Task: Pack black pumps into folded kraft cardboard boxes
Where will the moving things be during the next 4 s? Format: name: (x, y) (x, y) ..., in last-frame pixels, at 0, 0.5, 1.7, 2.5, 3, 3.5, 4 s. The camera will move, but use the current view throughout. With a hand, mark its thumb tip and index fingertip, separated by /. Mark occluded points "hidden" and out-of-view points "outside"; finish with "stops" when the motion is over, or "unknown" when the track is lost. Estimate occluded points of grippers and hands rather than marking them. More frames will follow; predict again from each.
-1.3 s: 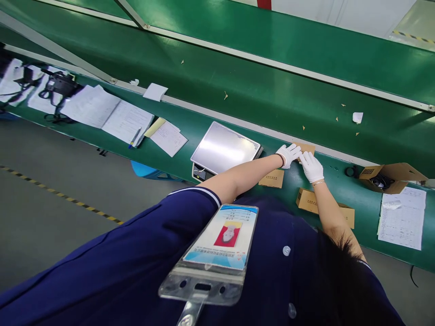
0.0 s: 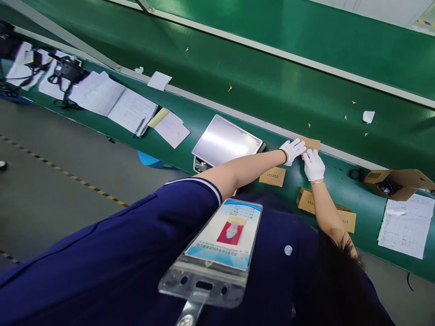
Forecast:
kraft box containing black pump: (396, 184) (396, 184) (389, 181) (328, 171) (328, 164) (323, 165) (323, 171)
left hand: (291, 165)/(305, 148) (290, 161)/(304, 148) (314, 182)/(318, 170) (315, 174)/(312, 162) (316, 181)/(324, 174) (307, 174)/(317, 170) (308, 176)/(311, 172)
right hand: (307, 159)/(303, 155) (334, 155)/(335, 152) (389, 189)/(384, 189) (322, 175)/(324, 173) (328, 169)/(323, 170) (329, 166)/(337, 157) (328, 171)/(324, 165)

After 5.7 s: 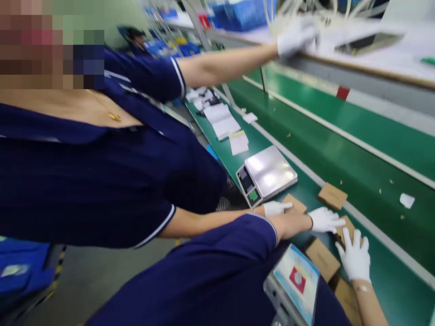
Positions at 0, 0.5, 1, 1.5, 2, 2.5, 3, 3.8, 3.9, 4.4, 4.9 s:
left hand: (338, 237)/(345, 230) (334, 228)/(349, 225) unknown

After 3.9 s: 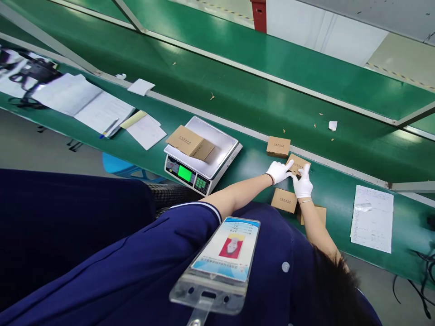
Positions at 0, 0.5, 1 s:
right hand: (295, 173)/(303, 165) (293, 173)/(292, 170) (299, 212)/(302, 187)

